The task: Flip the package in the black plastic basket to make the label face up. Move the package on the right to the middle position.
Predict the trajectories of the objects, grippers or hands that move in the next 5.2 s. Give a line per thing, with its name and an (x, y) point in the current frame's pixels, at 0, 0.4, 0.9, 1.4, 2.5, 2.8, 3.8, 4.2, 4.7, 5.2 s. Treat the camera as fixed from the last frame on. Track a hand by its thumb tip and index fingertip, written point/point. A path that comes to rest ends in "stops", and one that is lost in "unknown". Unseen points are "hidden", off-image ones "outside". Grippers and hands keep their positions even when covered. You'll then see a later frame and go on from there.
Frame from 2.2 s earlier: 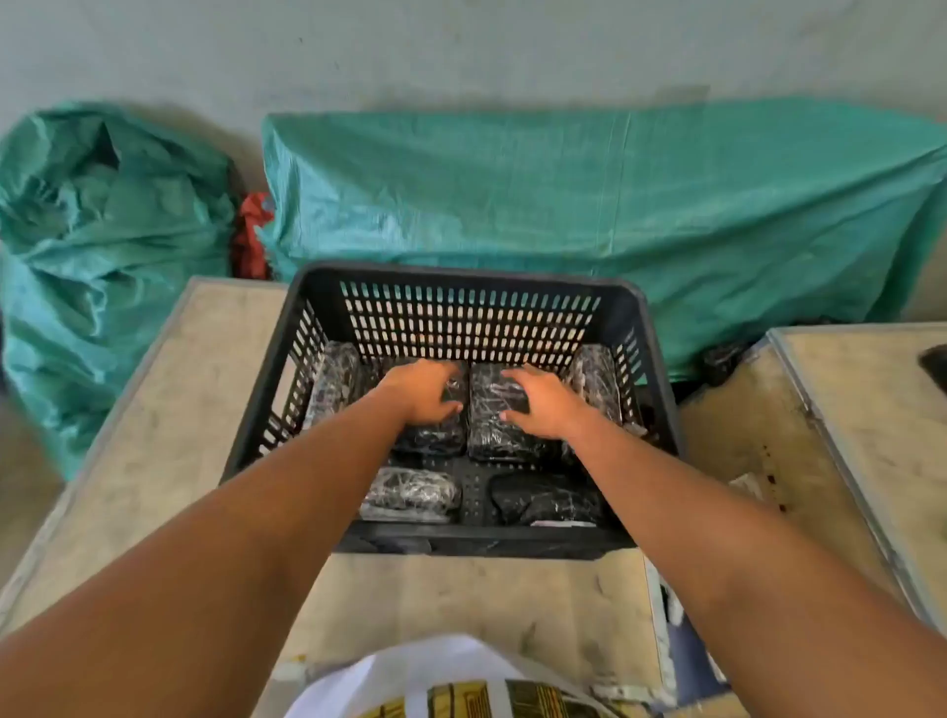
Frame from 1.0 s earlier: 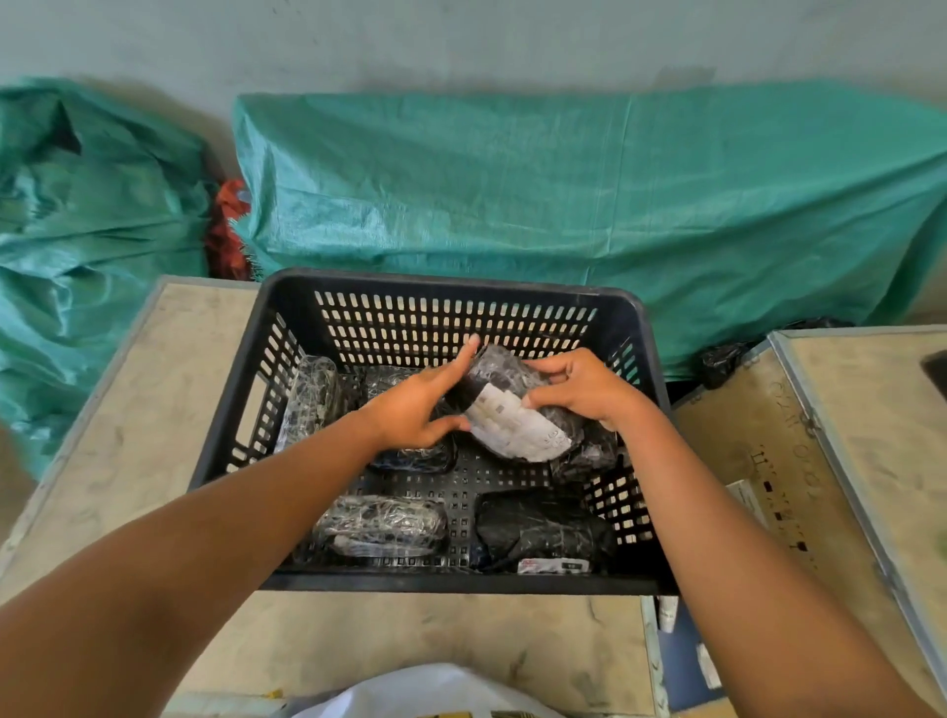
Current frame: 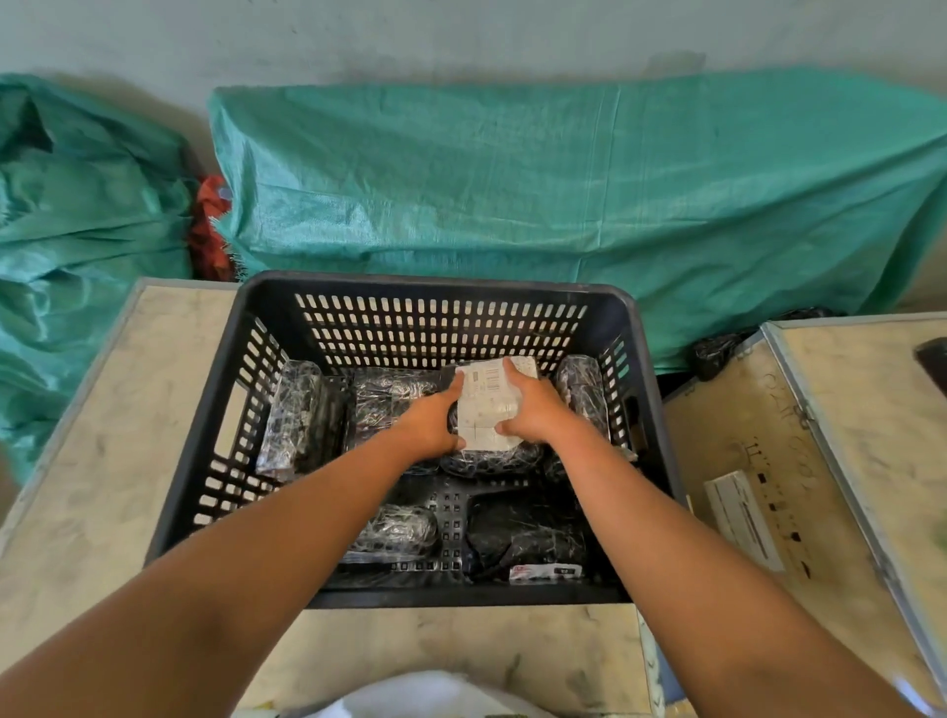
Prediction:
black plastic-wrapped package with white label: (493, 413) (494, 419) (496, 473) (496, 473) (496, 473) (496, 473) (496, 473) hidden hidden hidden
black plastic-wrapped package with white label: (583, 400) (583, 400) (570, 414) (558, 423) (513, 401) (503, 397) (496, 424) (496, 424) (496, 424) hidden
matte black package with red-printed label: (528, 539) (528, 539) (528, 539) (528, 539) (528, 539) (528, 539) (528, 539) (527, 537) (538, 503) (521, 413)
left hand: (462, 445)/(457, 369) (467, 446)/(464, 395) (465, 447)/(460, 397) (485, 452)/(475, 383) (486, 372)/(493, 330) (478, 376)/(488, 339) (499, 439)/(501, 403) (510, 530)/(516, 480) (500, 508)/(527, 439) (471, 342)/(475, 280)
right hand: (497, 437)/(507, 358) (512, 444)/(512, 391) (536, 421)/(570, 362) (538, 418)/(553, 364) (522, 429)/(543, 349) (505, 433)/(527, 352) (554, 496)/(530, 446) (551, 551)/(530, 515) (563, 473)/(548, 441) (552, 434)/(578, 330)

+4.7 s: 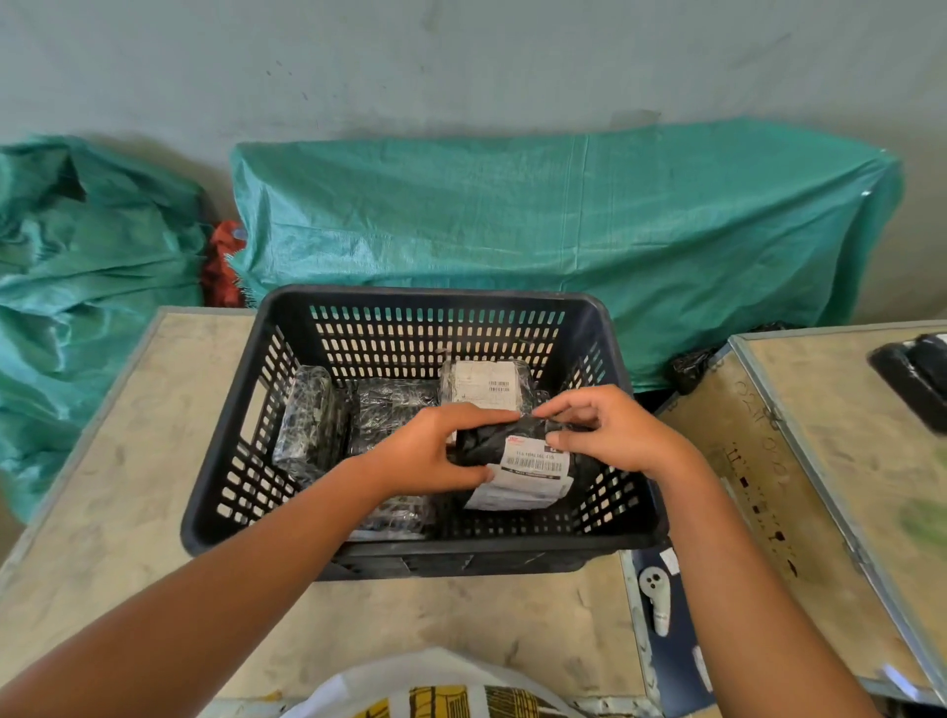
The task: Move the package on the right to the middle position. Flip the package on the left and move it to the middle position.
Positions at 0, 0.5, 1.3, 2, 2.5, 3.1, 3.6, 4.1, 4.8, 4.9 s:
matte black package with red-printed label: (525, 463) (506, 380) (492, 388) stops
black plastic-wrapped package with white label: (392, 416) (392, 416) (392, 416) (392, 416) (392, 416) (362, 414) (365, 400) (369, 366) (380, 388) (378, 389)
left hand: (493, 472)/(514, 411) (463, 323)/(466, 274) (486, 399)/(474, 343) (411, 357)/(406, 308) (265, 405)/(262, 362) (261, 409)/(259, 360) (274, 398)/(277, 354) (330, 383)/(346, 358) (367, 424)/(375, 353) (366, 423)/(362, 344)
right hand: (547, 442)/(533, 414) (534, 400)/(551, 310) (493, 383)/(517, 333) (431, 370)/(430, 335) (384, 476)/(367, 404) (364, 445)/(367, 402) (374, 395)/(360, 347) (405, 313)/(396, 283) (391, 392)/(400, 340) (395, 396)/(402, 345)

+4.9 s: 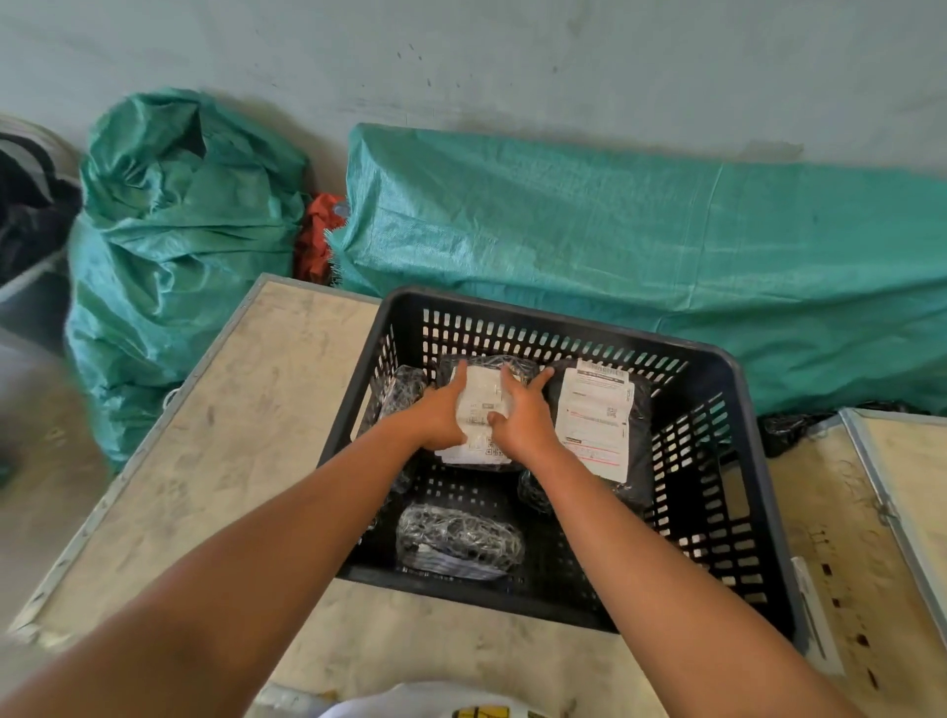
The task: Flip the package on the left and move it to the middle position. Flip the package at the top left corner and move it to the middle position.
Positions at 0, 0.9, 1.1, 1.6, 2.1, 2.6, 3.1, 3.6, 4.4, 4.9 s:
black plastic-wrapped package with white label: (482, 413) (481, 438) (481, 440) (462, 474) stops
black plastic-wrapped package with white label: (397, 407) (397, 407) (397, 407) (395, 429) (393, 448) (424, 460) (457, 403) (481, 407) (481, 421) (461, 476)
left hand: (458, 442)/(465, 359) (452, 453)/(466, 398) (476, 415)/(485, 354) (363, 429)/(363, 372) (350, 437)/(349, 386) (396, 402)/(408, 372) (448, 374)/(467, 352) (467, 392)/(477, 368) (458, 427)/(466, 396) (464, 441)/(479, 415)
right hand: (492, 420)/(505, 367) (505, 461)/(501, 421) (488, 447)/(493, 409) (373, 445)/(387, 396) (407, 453)/(426, 396) (521, 447)/(488, 375) (555, 367)/(553, 314) (490, 439)/(551, 354) (478, 472)/(514, 401) (513, 494)/(506, 454)

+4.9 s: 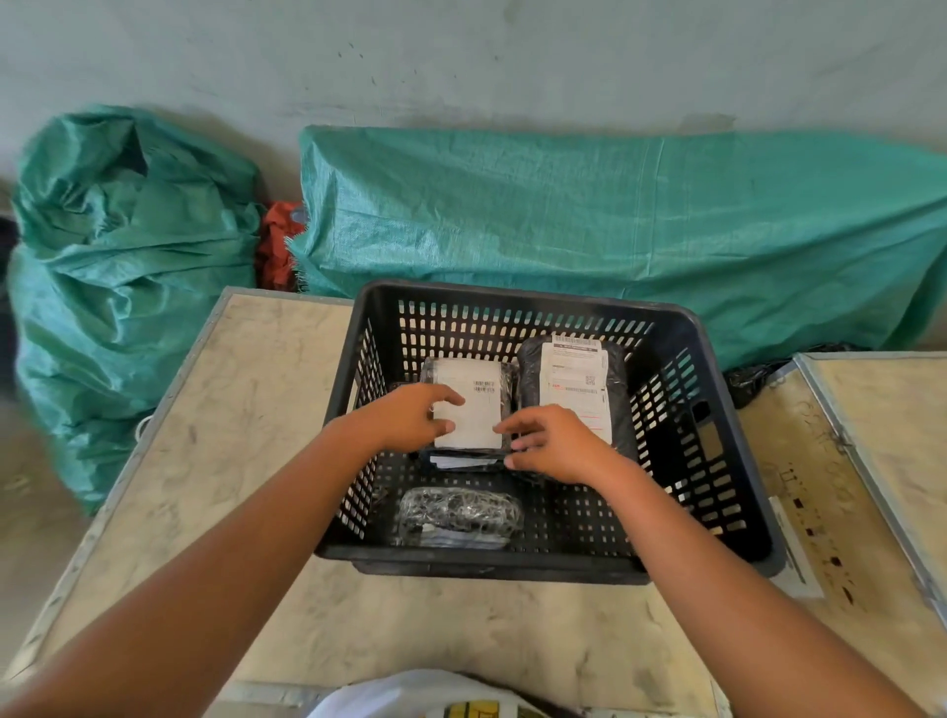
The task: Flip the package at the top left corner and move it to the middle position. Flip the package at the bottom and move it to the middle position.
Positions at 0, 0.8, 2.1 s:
black plastic-wrapped package with white label: (457, 518) (478, 481) (471, 389)
left hand: (452, 422)/(463, 396) (451, 467)/(470, 388) (449, 396)/(447, 344)
right hand: (505, 466)/(494, 430) (519, 477)/(502, 439) (477, 449)/(507, 352)

